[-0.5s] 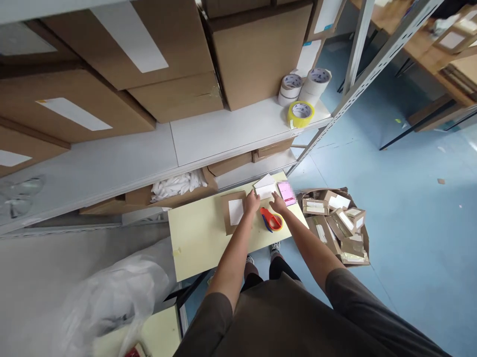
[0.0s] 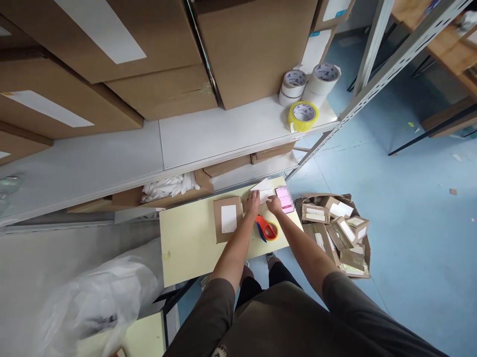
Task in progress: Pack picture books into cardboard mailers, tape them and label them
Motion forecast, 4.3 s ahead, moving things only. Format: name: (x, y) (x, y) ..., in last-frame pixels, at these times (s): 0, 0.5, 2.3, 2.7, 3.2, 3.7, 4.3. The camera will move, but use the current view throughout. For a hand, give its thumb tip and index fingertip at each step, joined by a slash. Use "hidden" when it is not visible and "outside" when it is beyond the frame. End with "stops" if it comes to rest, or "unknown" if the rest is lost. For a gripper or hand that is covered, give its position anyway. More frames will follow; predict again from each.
white shipping label: (263, 190) (262, 189) (265, 196) (251, 207) (240, 210) (222, 210) (192, 233)
left hand: (258, 204)/(260, 190) (258, 198)/(257, 187) (263, 197)/(260, 197) (249, 205)/(249, 203) (236, 207)/(233, 205) (221, 209)/(219, 209) (196, 246)/(200, 237)
right hand: (268, 201)/(267, 198) (268, 189)/(267, 185) (262, 204)/(263, 202) (261, 205)/(258, 199) (256, 204)/(260, 202) (245, 206)/(244, 204) (215, 250)/(219, 246)

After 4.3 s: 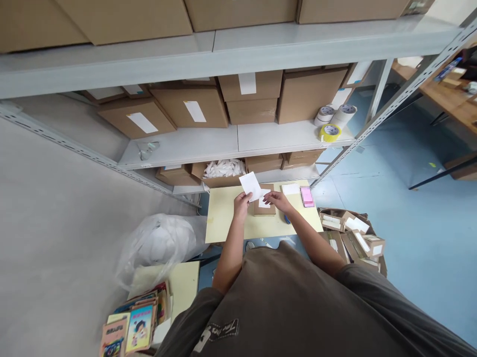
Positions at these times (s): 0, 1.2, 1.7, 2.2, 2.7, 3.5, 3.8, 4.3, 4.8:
white shipping label: (250, 185) (266, 196) (277, 201) (290, 198) (295, 196) (214, 191) (194, 195) (239, 193) (265, 194)
left hand: (253, 192)/(252, 192) (267, 198)/(262, 194) (279, 199)/(278, 197) (291, 194)/(289, 195) (295, 194)/(293, 196) (208, 190)/(212, 192) (193, 200)/(197, 202) (245, 204)/(242, 201) (263, 201)/(261, 207)
right hand: (265, 196)/(265, 198) (273, 200)/(272, 204) (280, 198)/(278, 203) (295, 197)/(294, 201) (299, 193)/(299, 198) (238, 179)/(243, 180) unknown

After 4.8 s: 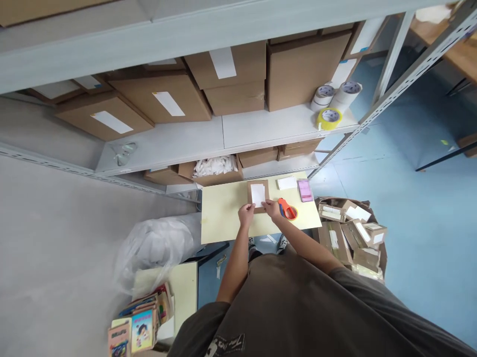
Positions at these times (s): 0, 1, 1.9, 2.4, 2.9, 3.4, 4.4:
small brown cardboard mailer: (259, 195) (257, 195) (242, 192) (342, 212) (411, 260) (394, 242) hidden
white shipping label: (258, 195) (259, 194) (243, 192) (342, 211) (411, 257) (398, 238) hidden
left hand: (255, 203)/(254, 209) (259, 202)/(260, 192) (245, 207)/(237, 192) (327, 219)/(329, 199) (398, 252)/(399, 236) (381, 224)/(382, 210) (255, 184)/(254, 175)
right hand: (258, 201)/(263, 205) (263, 212)/(259, 203) (251, 206)/(252, 202) (335, 229)/(338, 225) (406, 272)/(410, 276) (413, 252)/(417, 249) (280, 188)/(284, 179)

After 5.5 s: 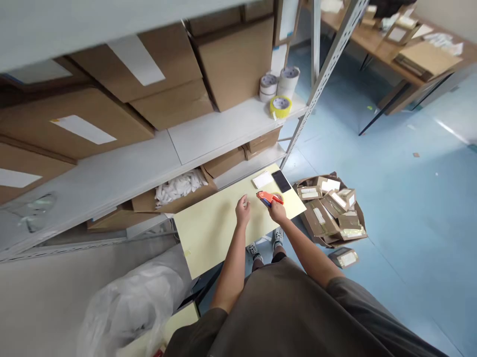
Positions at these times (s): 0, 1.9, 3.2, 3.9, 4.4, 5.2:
orange and blue tape dispenser: (268, 199) (227, 130) stops
right hand: (269, 206)/(270, 203) (231, 133)/(227, 128) (287, 173)/(291, 166) (282, 175)/(283, 169) (252, 189)/(247, 182) (187, 303)/(175, 295)

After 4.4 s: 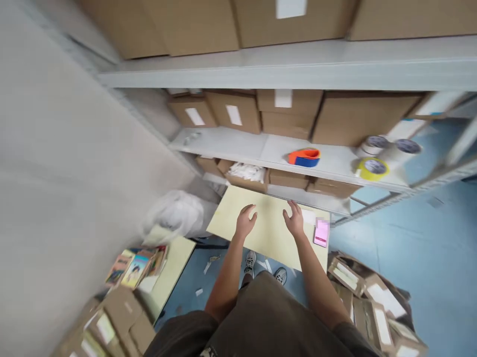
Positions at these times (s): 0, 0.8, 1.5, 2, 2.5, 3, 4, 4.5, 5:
salmon-pink picture book: (118, 269) (118, 269) (118, 269) (113, 286) (108, 272) (176, 224) (232, 189) (233, 184) (245, 192)
left hand: (255, 213)/(257, 206) (168, 245)/(167, 237) (123, 286)/(122, 289) (112, 293)/(115, 294) (110, 282)/(112, 283) (174, 235)/(176, 231) (234, 193)/(239, 189) (242, 193)/(248, 184) (247, 196)/(249, 185)
right hand: (286, 211)/(287, 202) (194, 233)/(194, 223) (143, 264)/(139, 259) (135, 278)/(131, 275) (129, 262)/(132, 254) (189, 224)/(198, 220) (240, 199)/(246, 195) (243, 199)/(249, 192) (249, 201)/(254, 191)

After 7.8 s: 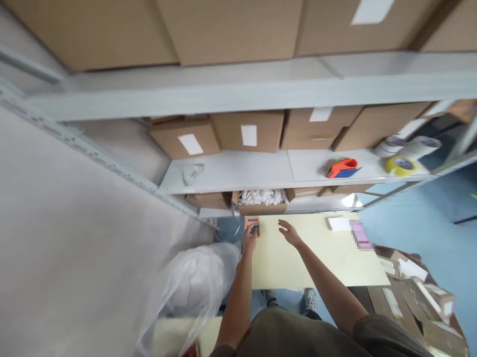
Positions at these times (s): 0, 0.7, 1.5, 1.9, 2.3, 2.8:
orange and blue tape dispenser: (343, 169) (343, 169) (343, 178) (342, 230) (340, 244) (356, 248)
right hand: (278, 228)/(277, 220) (347, 197)/(344, 186) (343, 189)/(343, 177) (345, 239)/(343, 229) (340, 250)/(338, 243) (340, 243)/(337, 233)

